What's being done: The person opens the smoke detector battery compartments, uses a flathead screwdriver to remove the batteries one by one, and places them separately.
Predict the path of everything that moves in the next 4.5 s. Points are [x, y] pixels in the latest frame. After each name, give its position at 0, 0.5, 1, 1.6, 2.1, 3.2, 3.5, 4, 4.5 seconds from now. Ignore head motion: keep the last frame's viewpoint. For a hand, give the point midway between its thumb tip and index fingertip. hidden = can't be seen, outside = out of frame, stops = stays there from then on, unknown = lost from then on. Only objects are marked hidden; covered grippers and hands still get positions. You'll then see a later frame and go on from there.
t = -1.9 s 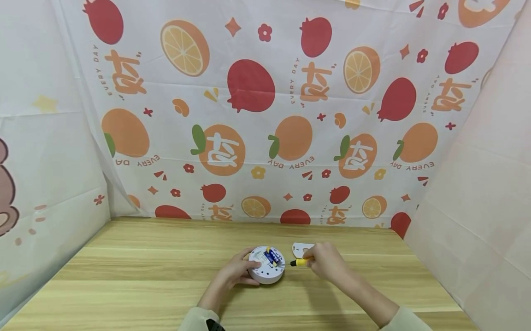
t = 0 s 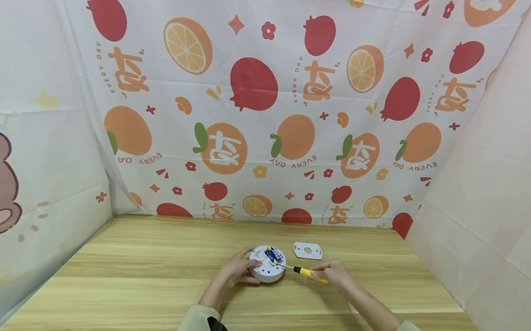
yellow-handled screwdriver: [303, 271] [303, 266] [293, 257] [295, 262] [299, 272] [301, 274] stops
right hand: [296, 274] [296, 268] [287, 258] [290, 265] [291, 279] stops

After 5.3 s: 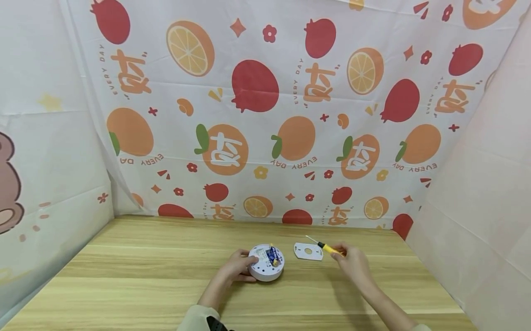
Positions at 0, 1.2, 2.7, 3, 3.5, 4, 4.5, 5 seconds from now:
yellow-handled screwdriver: [326, 248] [351, 248] [349, 255] stops
blue and gold battery: [275, 253] [275, 253] [275, 253] [275, 265] [274, 266] [273, 267] [272, 266] [278, 259]
right hand: [317, 253] [342, 253] [272, 254] [263, 264] [263, 267] [263, 268] [261, 267] [264, 262]

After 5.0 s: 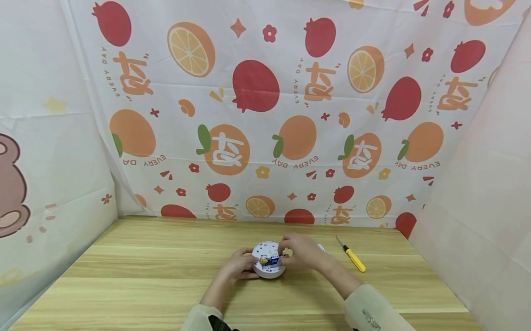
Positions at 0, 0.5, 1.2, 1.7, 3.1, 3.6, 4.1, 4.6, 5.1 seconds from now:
blue and gold battery: [280, 257] [285, 253] [295, 250] [302, 251] [327, 255] [331, 255] stops
right hand: [267, 261] [272, 257] [283, 254] [290, 254] [316, 258] [322, 258] stops

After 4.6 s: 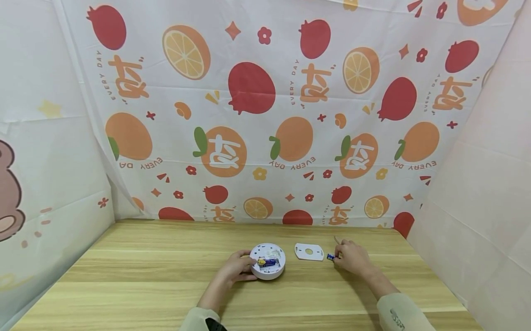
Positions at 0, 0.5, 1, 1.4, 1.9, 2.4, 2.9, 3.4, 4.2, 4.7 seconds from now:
right hand: [323, 261] [324, 260] [319, 255] [309, 252] [298, 250] [288, 251] [278, 254] [268, 256] [256, 260] [255, 264]

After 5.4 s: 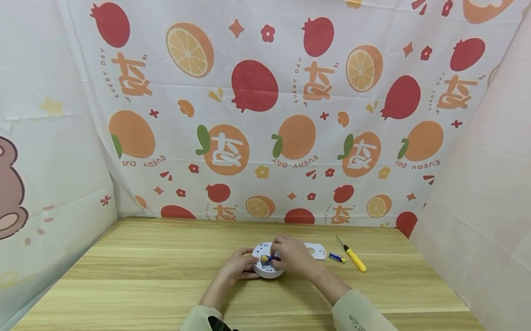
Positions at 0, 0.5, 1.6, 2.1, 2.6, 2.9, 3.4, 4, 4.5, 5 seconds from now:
blue and gold battery: [270, 258] [276, 254] [307, 253] [317, 257] [325, 258] [328, 259] [331, 261] stops
right hand: [257, 261] [264, 257] [294, 256] [306, 260] [314, 262] [317, 263] [321, 265] [325, 267] [324, 267] [321, 263]

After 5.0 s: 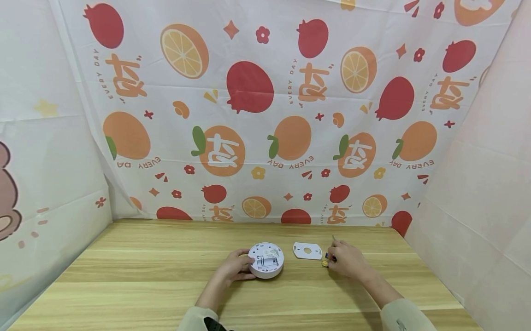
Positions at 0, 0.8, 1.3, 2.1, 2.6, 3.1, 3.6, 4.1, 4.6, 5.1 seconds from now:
white mounting plate: [308, 251] [306, 251] [305, 252] [306, 253] [305, 249] [303, 247] [298, 244] [290, 244] [276, 253] [277, 249]
right hand: [317, 263] [295, 254] [292, 256] [294, 257] [293, 254] [292, 252] [286, 248] [277, 248] [263, 257] [265, 253]

